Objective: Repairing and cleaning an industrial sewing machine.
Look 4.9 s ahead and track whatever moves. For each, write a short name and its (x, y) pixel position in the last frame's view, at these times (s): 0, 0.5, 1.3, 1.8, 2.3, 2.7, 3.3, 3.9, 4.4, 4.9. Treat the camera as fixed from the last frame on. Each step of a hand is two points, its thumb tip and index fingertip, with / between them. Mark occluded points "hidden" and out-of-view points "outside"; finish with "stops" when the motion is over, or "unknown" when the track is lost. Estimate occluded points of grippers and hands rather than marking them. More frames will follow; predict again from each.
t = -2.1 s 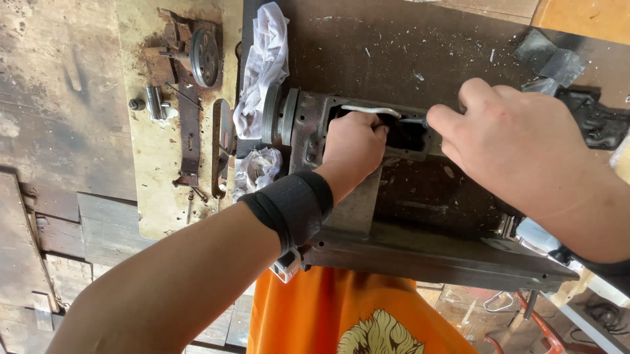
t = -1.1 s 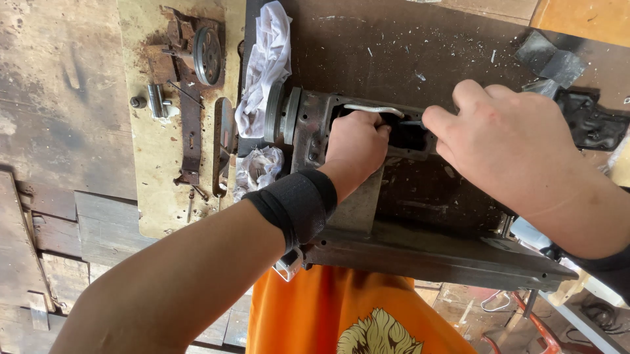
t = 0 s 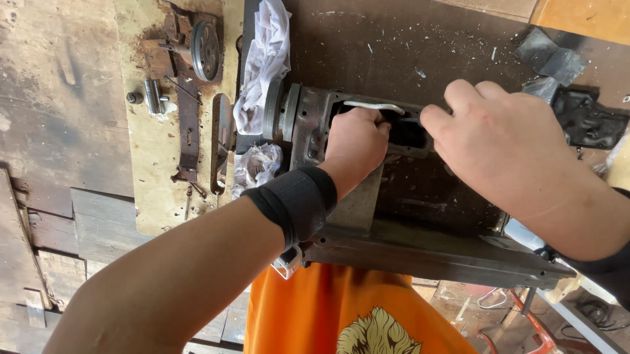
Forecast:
right hand: (445, 137)/(445, 127) (431, 132)/(451, 131) (435, 131)/(453, 113) (430, 132)/(460, 122) (434, 130)/(457, 110) (438, 135)/(449, 104) (441, 131)/(454, 103) (446, 128)/(453, 100) (439, 124)/(450, 105) (435, 130)/(453, 114)

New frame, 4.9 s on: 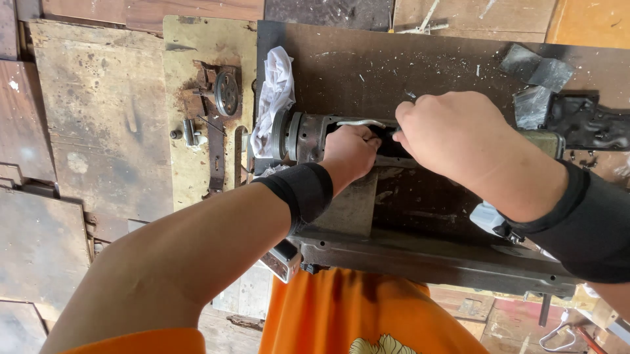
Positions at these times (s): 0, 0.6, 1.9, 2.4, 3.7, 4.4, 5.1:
right hand: (403, 136)/(418, 121) (403, 134)/(423, 120) (398, 129)/(419, 125) (401, 126)/(419, 119) (402, 122)/(414, 117) (412, 128)/(409, 116) (401, 134)/(416, 127)

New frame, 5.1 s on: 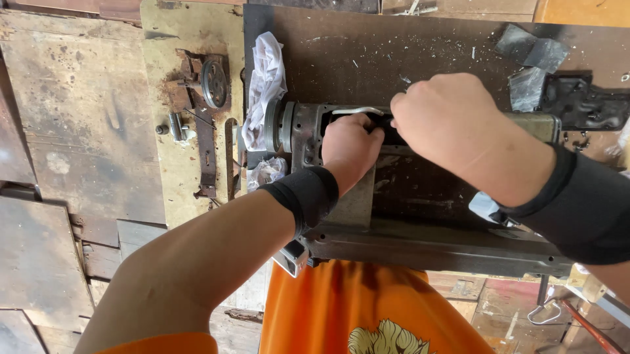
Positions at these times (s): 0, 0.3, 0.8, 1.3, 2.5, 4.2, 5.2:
black-handled flathead screwdriver: (386, 121) (394, 119) (391, 119) (386, 118) (384, 117) (457, 99) (382, 132)
left hand: (380, 131)/(372, 131) (379, 131)/(373, 133) (380, 130)/(373, 133) (381, 129)/(375, 133) (378, 129)/(373, 131) outside (366, 117)/(387, 106)
right hand: (401, 124)/(415, 116) (409, 127)/(418, 102) (407, 127)/(415, 101) (402, 124)/(409, 105) (410, 114)/(405, 107) (459, 115)/(468, 97) (394, 140)/(378, 123)

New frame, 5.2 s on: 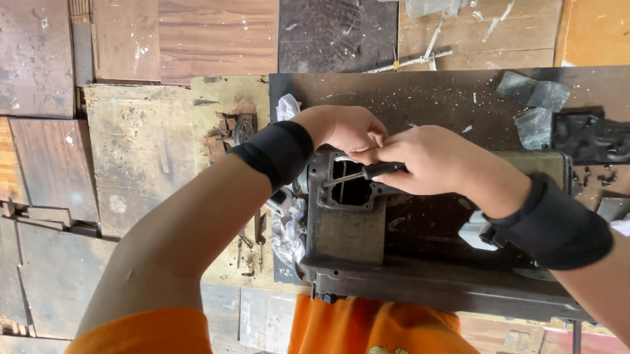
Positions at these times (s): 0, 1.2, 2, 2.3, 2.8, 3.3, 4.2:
black-handled flathead screwdriver: (370, 172) (395, 159) (400, 159) (395, 157) (392, 159) stops
left hand: (362, 158)/(382, 147) (336, 144)/(384, 169) (336, 151)/(376, 165) (328, 149)/(370, 164) stops
right hand: (382, 179)/(367, 164) (414, 164)/(414, 159) (411, 162)/(415, 155) (405, 162)/(408, 153) stops

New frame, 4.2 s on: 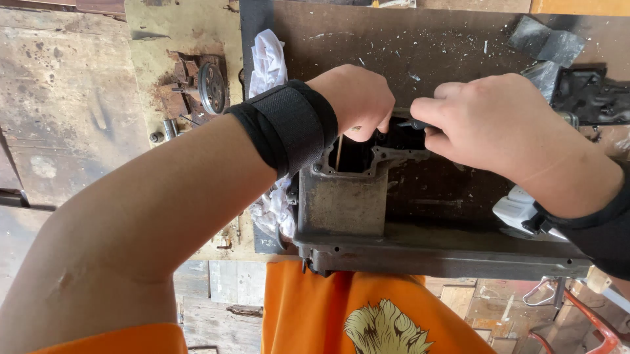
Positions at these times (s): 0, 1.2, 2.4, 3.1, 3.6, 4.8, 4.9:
black-handled flathead screwdriver: (416, 125) (400, 128) (458, 148) (398, 149) (395, 146) (388, 149) (389, 147)
left hand: (338, 113)/(380, 130) (337, 119)/(354, 120) (365, 157)/(363, 135) (352, 155)/(369, 131) (351, 154)/(372, 128) (353, 160)/(374, 129) (358, 155)/(372, 128)
right hand: (432, 129)/(434, 119) (417, 132)/(419, 127) (445, 136)/(464, 131) (410, 143)/(390, 127) (408, 144)/(392, 126) (402, 149)/(399, 137) (402, 148)/(397, 135)

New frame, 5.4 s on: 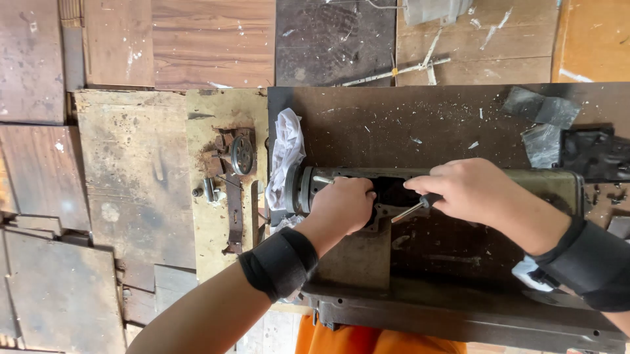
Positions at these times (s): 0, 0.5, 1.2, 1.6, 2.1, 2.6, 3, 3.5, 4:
black-handled flathead screwdriver: (423, 203) (410, 209) (409, 202) (404, 203) (408, 206) (403, 208) (406, 211) (403, 201) (397, 201)
left hand: (373, 194)/(370, 196) (383, 192)/(377, 195) (382, 192)/(383, 193) (381, 190)/(385, 198) (378, 200)/(378, 205) (376, 196)/(376, 207) (373, 202)/(372, 211) (372, 198)/(372, 208) (368, 204)/(380, 204)
right hand: (436, 200)/(408, 186) (425, 212)/(397, 198) (426, 203)/(397, 197) (422, 201)/(399, 198) (426, 205)/(399, 198) (418, 207)/(391, 200) (421, 208)/(387, 201) (415, 203)/(390, 183) (409, 203)/(390, 184)

